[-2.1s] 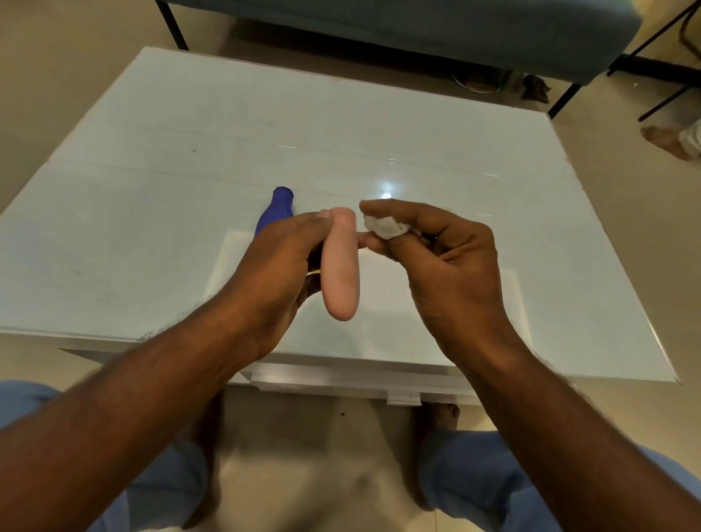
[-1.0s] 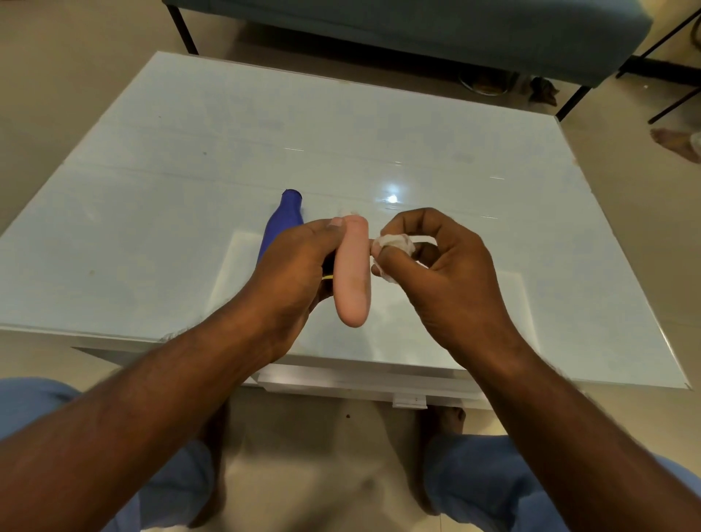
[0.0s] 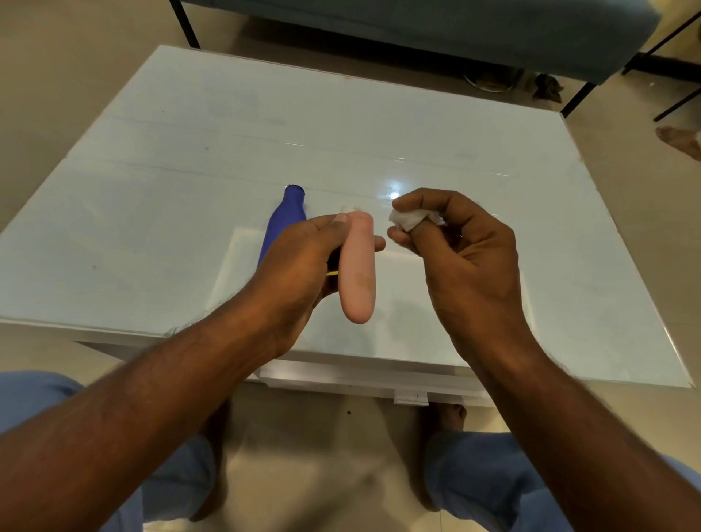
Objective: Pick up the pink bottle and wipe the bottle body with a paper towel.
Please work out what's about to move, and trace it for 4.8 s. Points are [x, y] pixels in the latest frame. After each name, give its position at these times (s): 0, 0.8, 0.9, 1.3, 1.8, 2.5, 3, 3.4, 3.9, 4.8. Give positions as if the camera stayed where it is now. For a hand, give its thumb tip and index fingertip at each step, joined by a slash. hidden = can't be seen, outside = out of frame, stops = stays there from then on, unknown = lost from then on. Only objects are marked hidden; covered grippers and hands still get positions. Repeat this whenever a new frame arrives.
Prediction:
pink bottle: [357, 267] [357, 267] [357, 269] [338, 268] [356, 262] [346, 270] [326, 271] [335, 273] [326, 266] [358, 300]
white paper towel: [415, 219] [412, 214] [397, 209] [365, 250] [387, 238] [393, 223] [351, 269] [362, 250] [354, 258] [374, 231]
left hand: [343, 218]/[352, 219] [345, 218]/[353, 221] [346, 220]/[358, 225] [340, 220]/[356, 225] [337, 197]/[384, 255] [353, 233]/[373, 260] [356, 226]/[318, 212] [343, 213]/[364, 227] [330, 202]/[350, 218] [363, 225]/[399, 243]
right hand: [418, 218]/[404, 203] [414, 219]/[406, 200] [401, 218]/[408, 203] [366, 255]/[372, 246] [377, 243]/[392, 234] [383, 227]/[396, 218] [341, 273]/[352, 264] [357, 259]/[370, 257] [358, 269]/[367, 272] [377, 250]/[387, 260]

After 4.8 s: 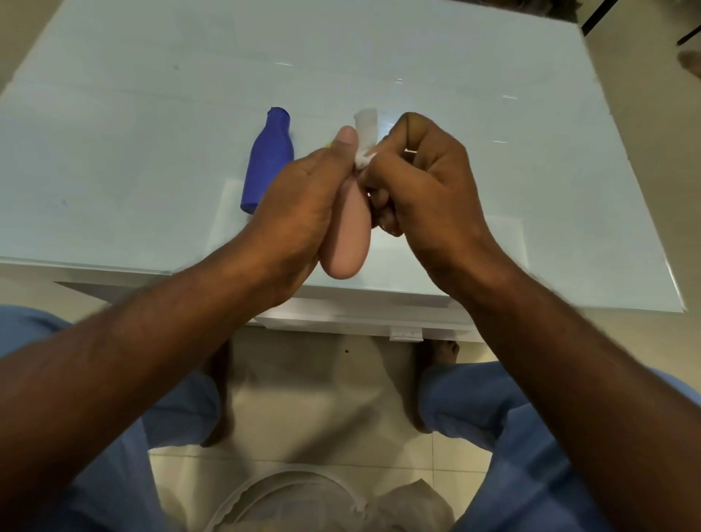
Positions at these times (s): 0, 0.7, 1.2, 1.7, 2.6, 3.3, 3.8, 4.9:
pink bottle: [349, 219] [342, 217] [356, 222] [353, 219] [343, 230] [329, 198] [322, 199] [321, 201]
white paper towel: [366, 143] [363, 151] [376, 140] [383, 146] [360, 185] [324, 248] [339, 199] [329, 205]
left hand: [353, 136]/[393, 148] [355, 120]/[390, 123] [367, 141]/[404, 155] [368, 135]/[419, 138] [357, 142]/[407, 171] [296, 103]/[367, 175] [312, 112]/[318, 143] [307, 128]/[302, 130]
right hand: [370, 167]/[381, 176] [368, 174]/[380, 188] [380, 157]/[390, 173] [384, 166]/[394, 178] [351, 190]/[366, 198] [317, 251]/[340, 259] [339, 212]/[351, 214] [325, 221]/[329, 206]

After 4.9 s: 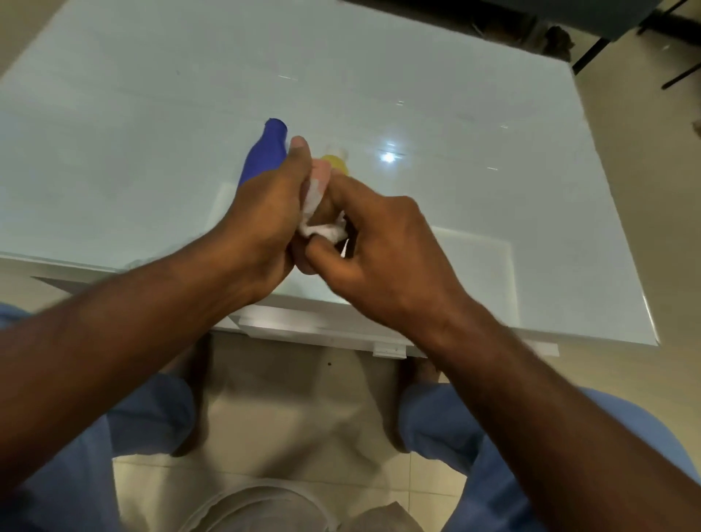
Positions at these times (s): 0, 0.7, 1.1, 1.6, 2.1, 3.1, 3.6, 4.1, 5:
pink bottle: [311, 214] [312, 202] [304, 219] [318, 221] [323, 230] [305, 226] [308, 217] [311, 212] [301, 203]
white paper towel: [318, 219] [313, 236] [332, 190] [331, 176] [349, 183] [314, 212] [332, 185] [340, 180] [326, 197]
left hand: [302, 143]/[297, 144] [308, 146]/[334, 168] [298, 144]/[326, 166] [302, 145]/[324, 157] [321, 158]/[351, 180] [288, 128]/[355, 202] [298, 142]/[324, 159] [288, 140]/[305, 146] [277, 130]/[322, 158]
right hand: [312, 235]/[318, 221] [303, 247]/[305, 206] [331, 200]/[343, 197] [332, 191]/[344, 198] [342, 203]/[354, 208] [308, 230]/[315, 232] [332, 205]/[339, 210] [334, 200]/[345, 206] [319, 218]/[331, 213]

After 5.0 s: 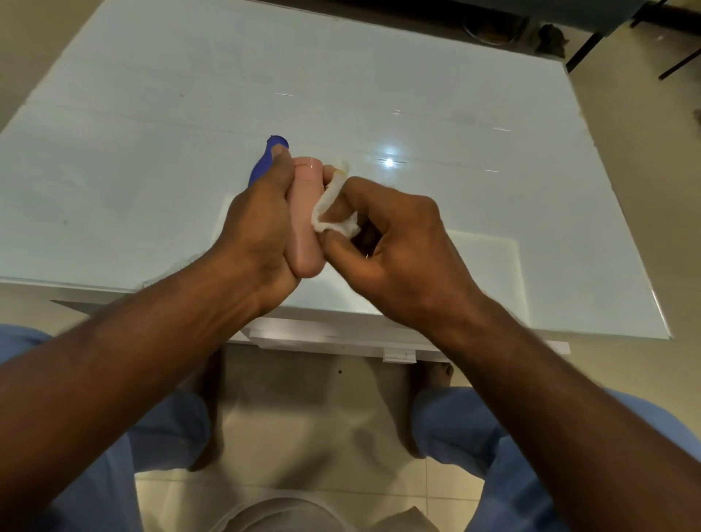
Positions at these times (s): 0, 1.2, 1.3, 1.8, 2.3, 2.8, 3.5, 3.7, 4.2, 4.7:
pink bottle: [306, 217] [342, 193] [338, 188] [344, 194] [349, 198] [349, 202] [344, 197] [330, 200] [333, 201] [341, 200]
white paper towel: [330, 212] [365, 166] [369, 174] [369, 176] [343, 135] [353, 162] [368, 180] [342, 157] [347, 143] [327, 141]
left hand: [279, 150]/[323, 173] [300, 135]/[332, 166] [299, 133]/[334, 165] [309, 142]/[339, 166] [322, 141]/[349, 167] [319, 137]/[349, 177] [313, 137]/[331, 163] [293, 130]/[307, 164] [297, 134]/[309, 159] [308, 159]/[328, 181]
right hand: [324, 232]/[336, 227] [336, 212]/[365, 201] [332, 212]/[372, 204] [337, 219]/[368, 205] [353, 210]/[346, 145] [344, 203]/[366, 175] [334, 212]/[372, 187] [326, 244]/[346, 164] [328, 232]/[344, 170] [361, 200]/[348, 172]

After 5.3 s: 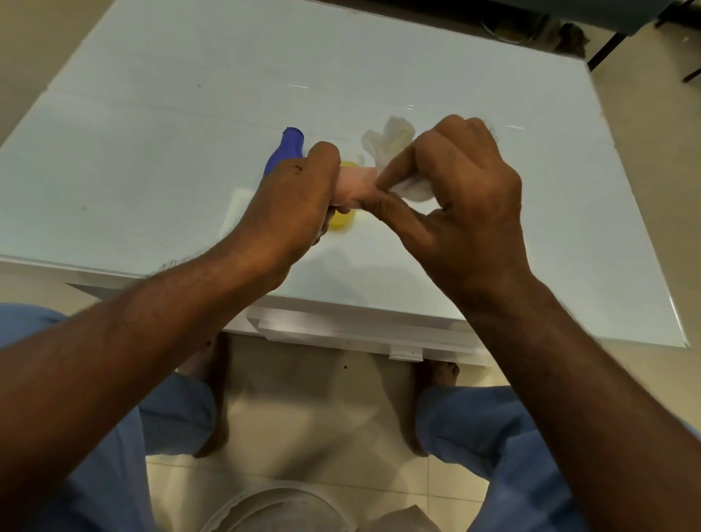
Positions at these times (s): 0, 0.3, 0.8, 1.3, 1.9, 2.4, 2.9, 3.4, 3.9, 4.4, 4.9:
pink bottle: [361, 186] [374, 198] [386, 216] [398, 223] [396, 215] [387, 220] [393, 201] [378, 213] [384, 207] stops
white paper towel: [392, 151] [385, 172] [364, 169] [398, 215] [429, 258] [419, 245] [418, 255] [401, 250] [434, 165] [454, 146] [449, 146]
left hand: [321, 151]/[319, 166] [325, 159]/[344, 189] [346, 195]/[347, 243] [354, 198]/[365, 230] [372, 169]/[362, 228] [352, 196]/[348, 253] [372, 164]/[361, 205] [350, 172]/[358, 227] [355, 157]/[352, 191] [354, 158]/[354, 194] [355, 163]/[350, 197]
right hand: [371, 183]/[404, 178] [362, 197]/[392, 183] [354, 200]/[386, 200] [402, 140]/[452, 209] [417, 151]/[409, 224] [449, 145]/[413, 198] [431, 135]/[405, 208] [415, 140]/[387, 197] [459, 179]/[439, 146] [447, 152]/[446, 149] [457, 144]/[451, 133]

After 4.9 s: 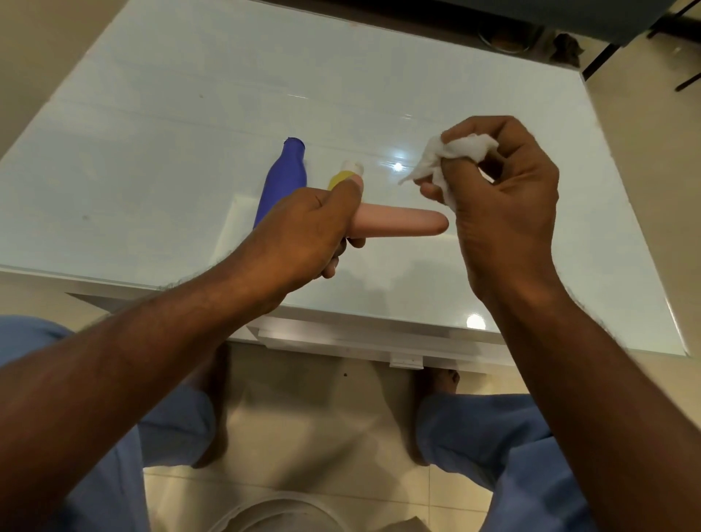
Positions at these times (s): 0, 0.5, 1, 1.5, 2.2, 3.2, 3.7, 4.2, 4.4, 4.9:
pink bottle: [387, 220] [385, 221] [387, 220] [358, 208] [371, 194] [364, 206] [347, 194] [347, 195] [335, 201] [355, 212]
white paper towel: [449, 157] [428, 162] [429, 169] [378, 192] [405, 174] [403, 167] [376, 173] [363, 181] [358, 184] [386, 198]
left hand: [356, 174]/[351, 207] [355, 175]/[355, 212] [354, 173]/[358, 223] [332, 171]/[341, 205] [353, 180]/[372, 209] [346, 180]/[362, 227] [337, 173]/[359, 211] [330, 173]/[352, 211] [327, 176]/[349, 212] [338, 189]/[357, 227]
right hand: [457, 155]/[451, 145] [441, 169]/[449, 117] [441, 165]/[424, 158] [385, 198]/[373, 153] [416, 175]/[403, 160] [392, 173]/[390, 151] [356, 191]/[354, 177] [372, 178]/[369, 188] [348, 202]/[343, 189] [382, 207]/[372, 173]

